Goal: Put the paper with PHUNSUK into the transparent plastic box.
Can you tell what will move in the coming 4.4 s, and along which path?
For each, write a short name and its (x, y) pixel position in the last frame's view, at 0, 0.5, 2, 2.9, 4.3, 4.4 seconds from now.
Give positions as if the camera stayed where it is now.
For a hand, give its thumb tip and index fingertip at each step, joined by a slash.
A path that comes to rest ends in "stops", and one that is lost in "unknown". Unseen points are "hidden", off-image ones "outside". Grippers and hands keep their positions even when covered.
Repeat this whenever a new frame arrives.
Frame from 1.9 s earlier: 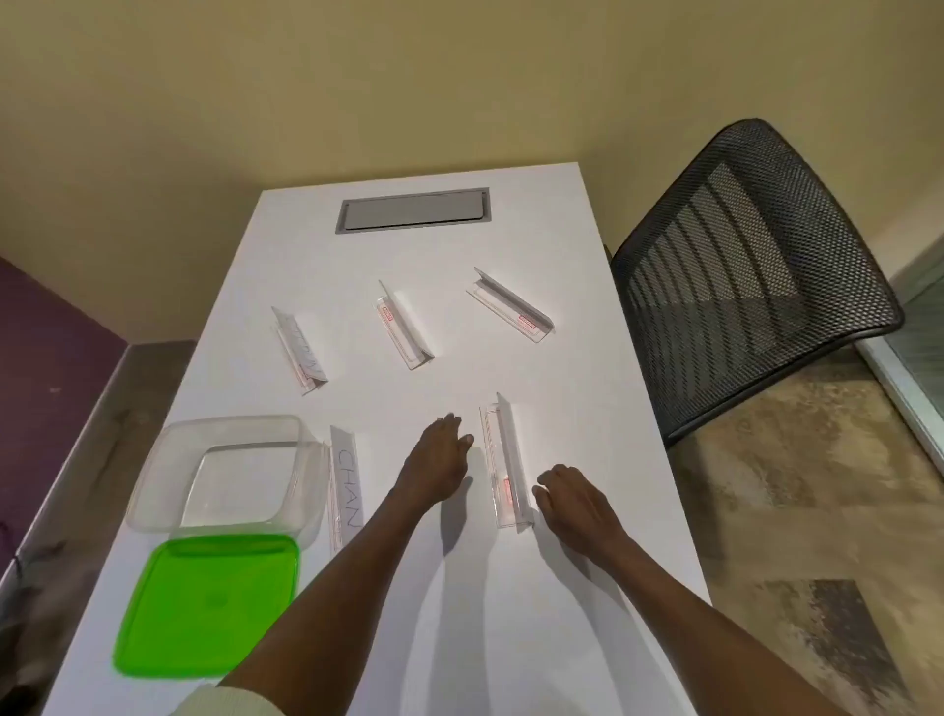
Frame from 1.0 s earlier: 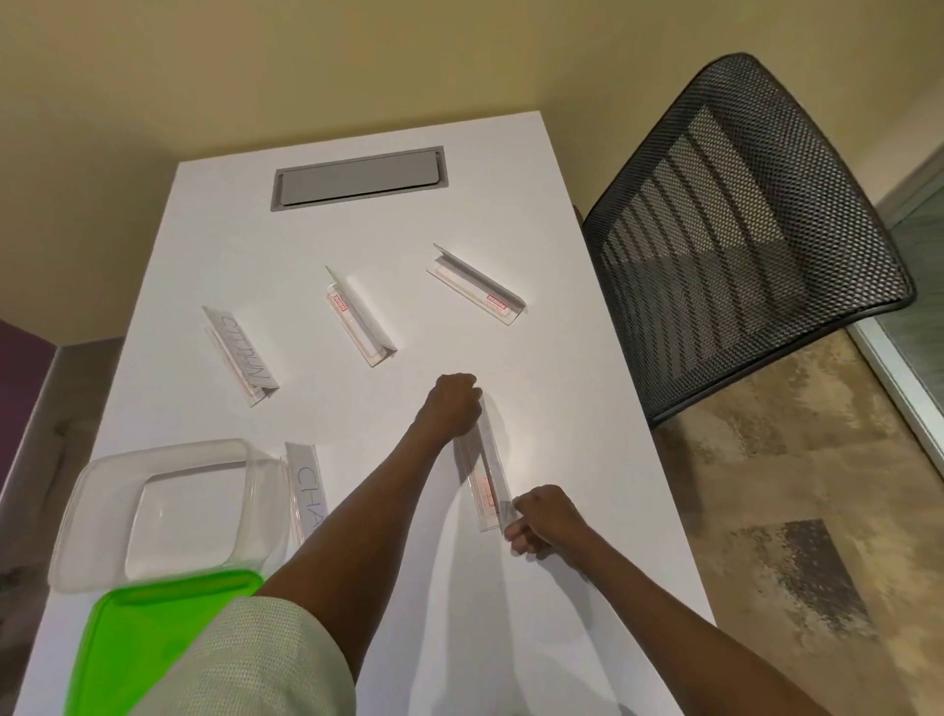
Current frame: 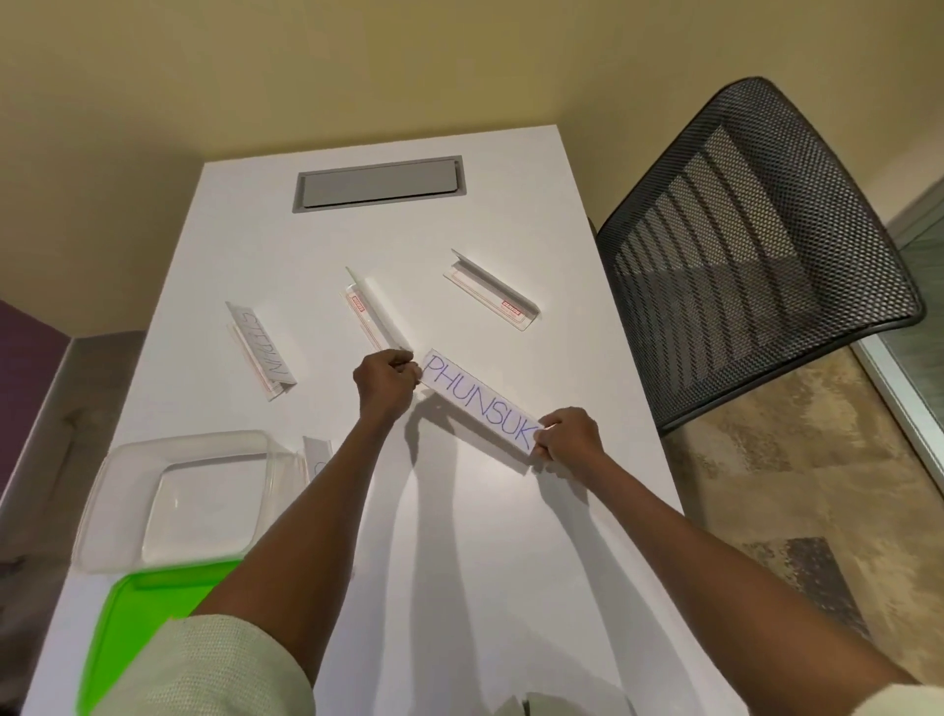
PHUNSUK name card: (482, 404) (481, 425) (482, 433) (483, 433) (285, 443) (261, 453)
left hand: (415, 373)/(414, 362) (415, 432)/(413, 421) (402, 445)/(418, 410) (411, 428)/(426, 421) (129, 467)/(177, 434) (100, 483)/(148, 449)
right hand: (544, 440)/(539, 434) (555, 420)/(551, 421) (555, 444)/(544, 415) (558, 442)/(546, 428) (331, 455)/(331, 440) (300, 464)/(299, 448)

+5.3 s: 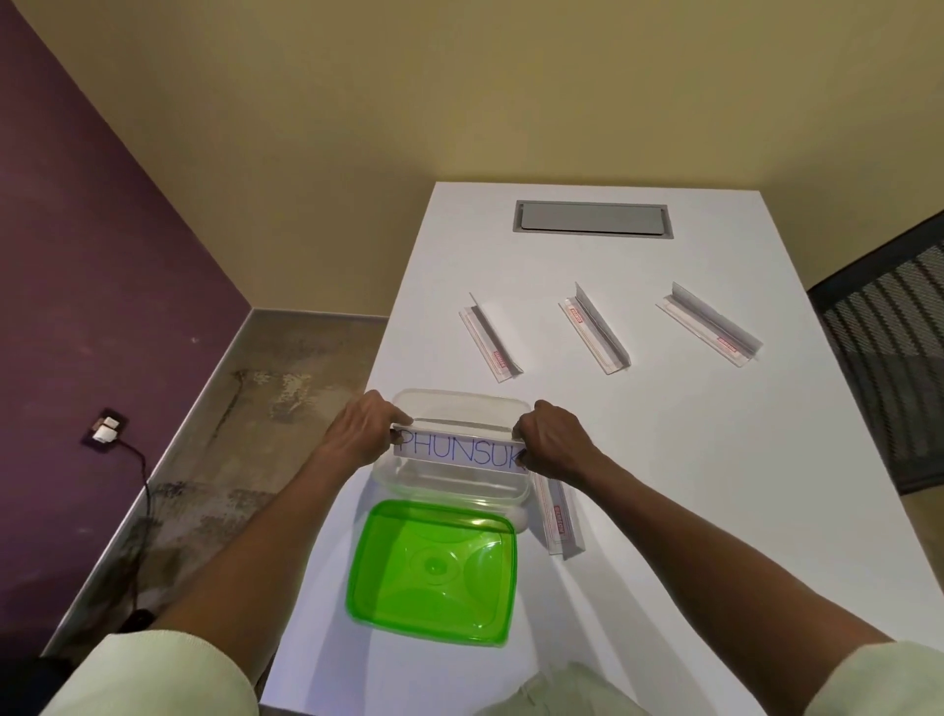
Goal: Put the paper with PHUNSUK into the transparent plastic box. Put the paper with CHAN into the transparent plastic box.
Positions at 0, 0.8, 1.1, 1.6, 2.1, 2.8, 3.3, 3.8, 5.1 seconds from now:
PHUNSUK name card: (459, 447) (449, 465) (445, 468) (447, 473) (463, 475) stops
CHAN name card: (556, 511) (556, 511) (556, 511) (556, 511) (556, 511) (556, 511) (553, 490) (556, 498) (624, 428)
left hand: (402, 432)/(409, 413) (370, 484)/(382, 466) (367, 471)/(383, 466) (369, 479)/(385, 470) (427, 429)/(420, 420) (509, 402)/(507, 413) (525, 429)/(521, 421) (551, 421)/(541, 419) (566, 400)/(563, 399)
right hand: (528, 453)/(529, 439) (531, 480)/(518, 469) (520, 477)/(509, 473) (519, 473)/(509, 475) (492, 450)/(501, 456) (607, 487)/(619, 496) (600, 536)/(600, 538) (598, 533)/(596, 542) (685, 464)/(688, 454)

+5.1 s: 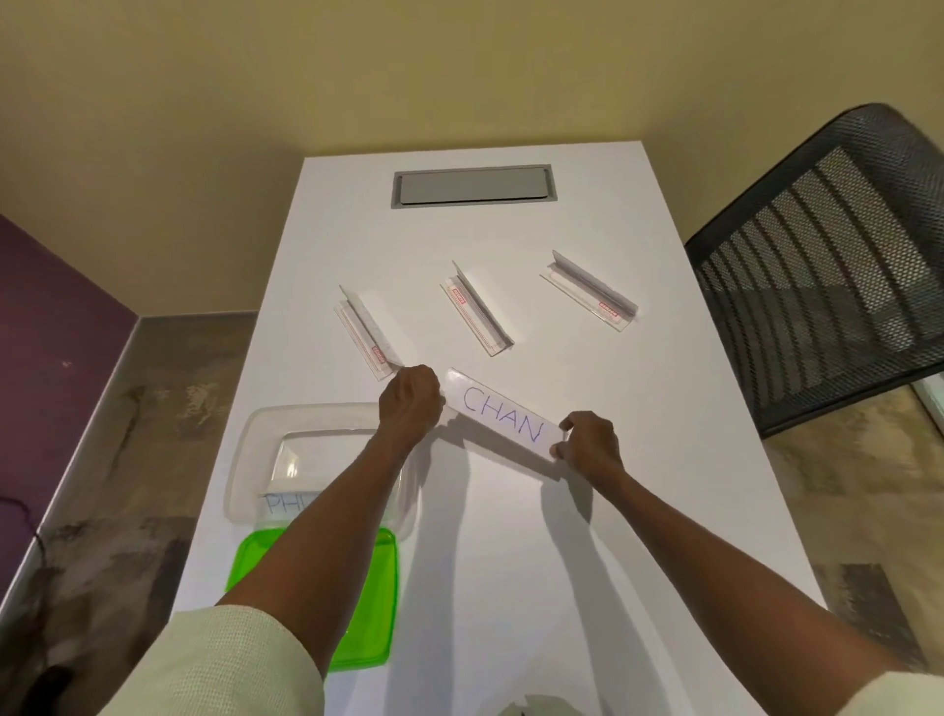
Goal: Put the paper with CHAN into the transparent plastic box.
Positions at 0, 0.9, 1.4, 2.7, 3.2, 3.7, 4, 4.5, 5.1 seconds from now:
CHAN name card: (503, 415) (535, 424) (537, 423) (539, 424) (517, 420) (436, 437) (360, 445) (311, 441) (305, 439)
left hand: (434, 397)/(433, 395) (448, 460)/(455, 459) (450, 444)/(459, 425) (470, 428)/(474, 428) (447, 423)/(448, 421) (362, 425)/(369, 413) (295, 432)/(303, 410) (258, 442)/(262, 416) (255, 441)/(264, 433)
right hand: (557, 447)/(561, 435) (605, 421)/(603, 421) (613, 441)/(604, 408) (604, 422)/(589, 418) (594, 425)/(579, 411) (523, 442)/(509, 419) (454, 455)/(442, 432) (390, 447)/(391, 430) (391, 444)/(386, 445)

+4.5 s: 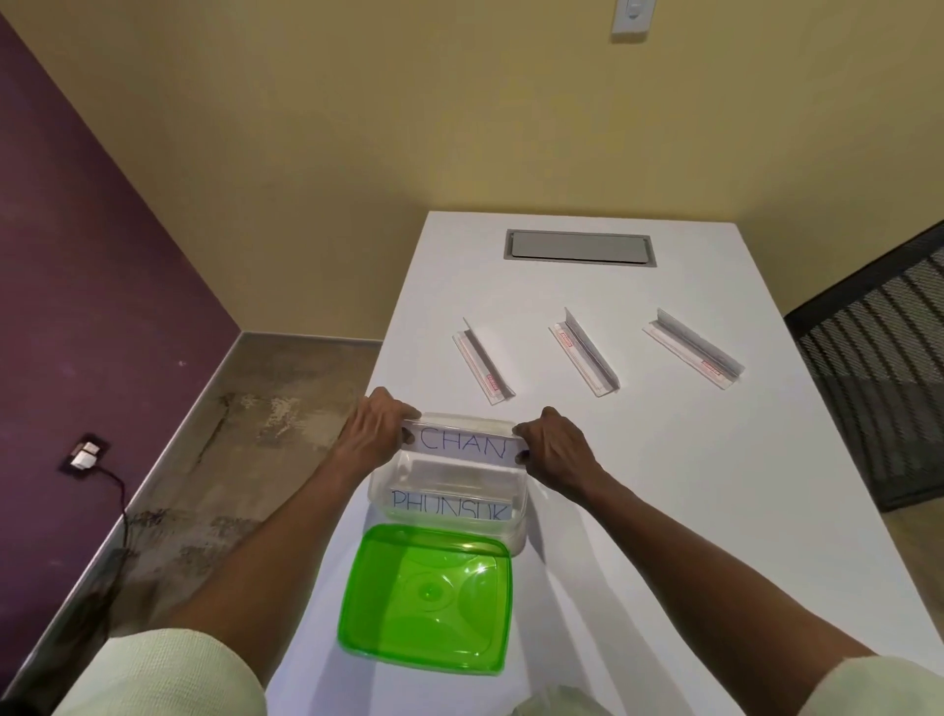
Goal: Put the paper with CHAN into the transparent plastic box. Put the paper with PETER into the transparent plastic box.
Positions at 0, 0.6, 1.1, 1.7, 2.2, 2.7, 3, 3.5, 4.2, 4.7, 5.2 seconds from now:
CHAN name card: (463, 441) (455, 443) (453, 457) stops
left hand: (408, 437)/(411, 416) (401, 438)/(407, 433) (401, 436)/(405, 446) (388, 467)/(398, 464) (402, 452)/(408, 458) (410, 445)/(418, 448) (434, 433)/(439, 443) (531, 433)/(518, 446) (639, 408)/(619, 415) (634, 411)/(632, 390) (649, 360)/(645, 349)
right hand: (528, 458)/(528, 444) (525, 457)/(525, 456) (516, 467)/(507, 470) (509, 474)/(505, 476) (513, 473)/(503, 472) (529, 452)/(522, 458) (572, 458)/(567, 464) (671, 480)/(672, 484) (778, 471)/(793, 470) (780, 458)/(800, 449) (771, 427)/(783, 427)

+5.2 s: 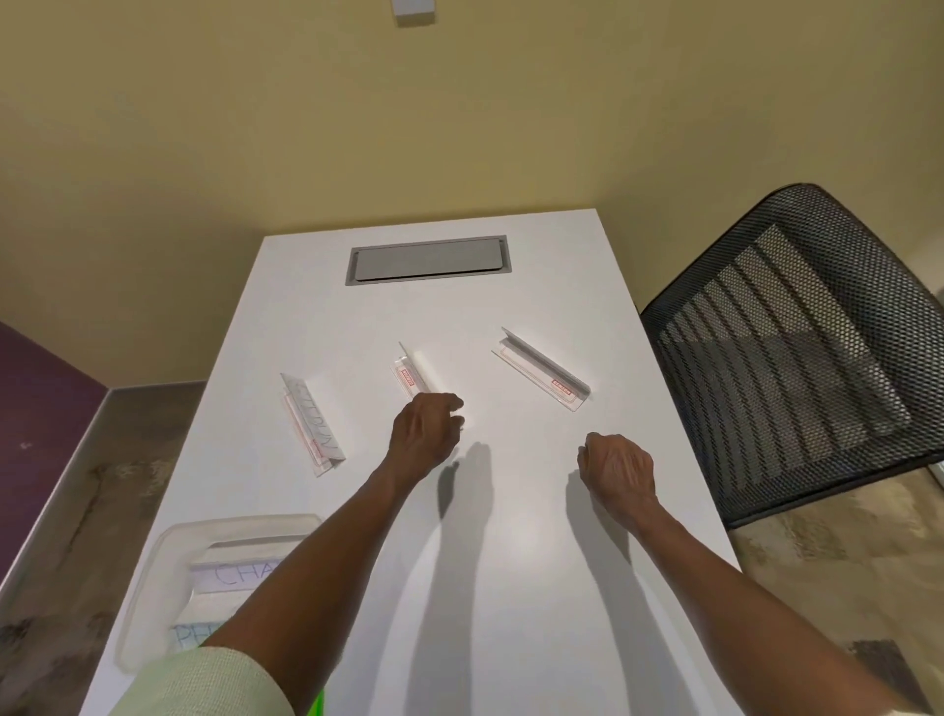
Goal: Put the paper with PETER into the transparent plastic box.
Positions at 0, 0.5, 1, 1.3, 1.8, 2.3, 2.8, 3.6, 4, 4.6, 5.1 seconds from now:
PETER name card: (541, 369) (541, 369) (541, 369) (544, 369) (541, 373) (545, 364) (549, 387) stops
left hand: (456, 414)/(457, 398) (477, 369)/(476, 361) (489, 327)/(493, 336) (501, 315)/(505, 323) (500, 334)/(498, 332) (490, 358)/(485, 349) (482, 392)/(493, 383) (474, 396)/(475, 394) (485, 411)/(489, 390) (482, 393)/(488, 398) (482, 385)/(485, 389)
right hand: (601, 466)/(605, 471) (600, 425)/(603, 432) (603, 384)/(601, 407) (596, 388)/(588, 403) (593, 388)/(586, 394) (604, 378)/(597, 389) (612, 398)/(614, 409) (617, 399)/(612, 389) (602, 397)/(592, 370) (600, 397)/(591, 383) (604, 387)/(596, 385)

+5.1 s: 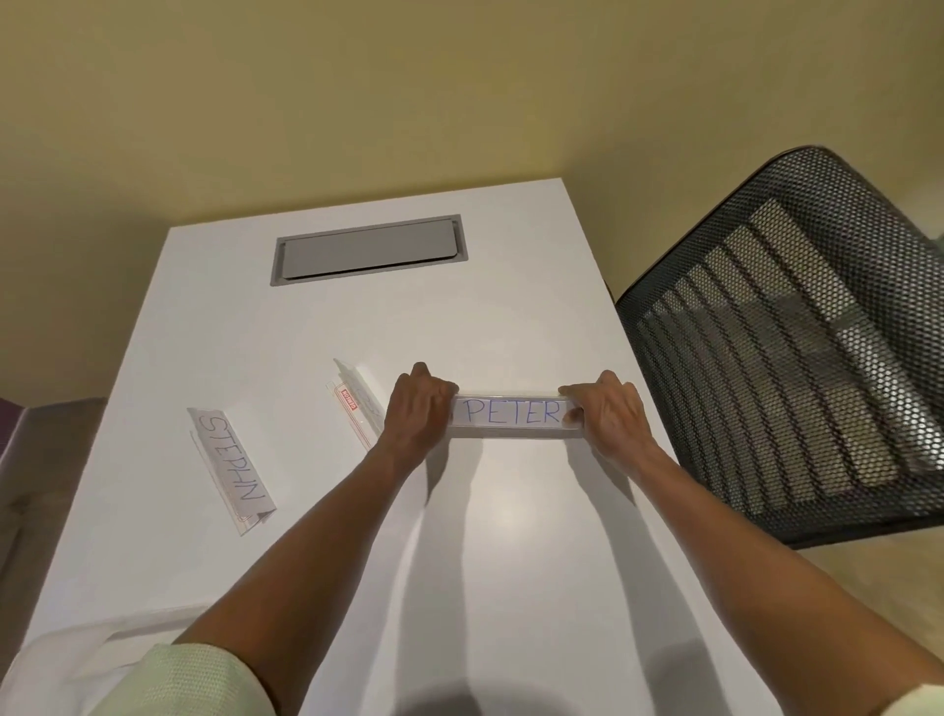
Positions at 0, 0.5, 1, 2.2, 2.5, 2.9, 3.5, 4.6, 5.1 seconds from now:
PETER name card: (512, 410) (491, 450) (427, 538) outside outside outside outside outside outside
left hand: (433, 414)/(436, 420) (386, 467)/(399, 464) (292, 556)/(316, 547) outside/(31, 692) outside/(9, 706) outside outside outside outside/(49, 712)
right hand: (579, 406)/(569, 403) (575, 447)/(570, 439) (535, 549)/(524, 529) outside outside outside/(170, 711) outside outside outside/(190, 710)

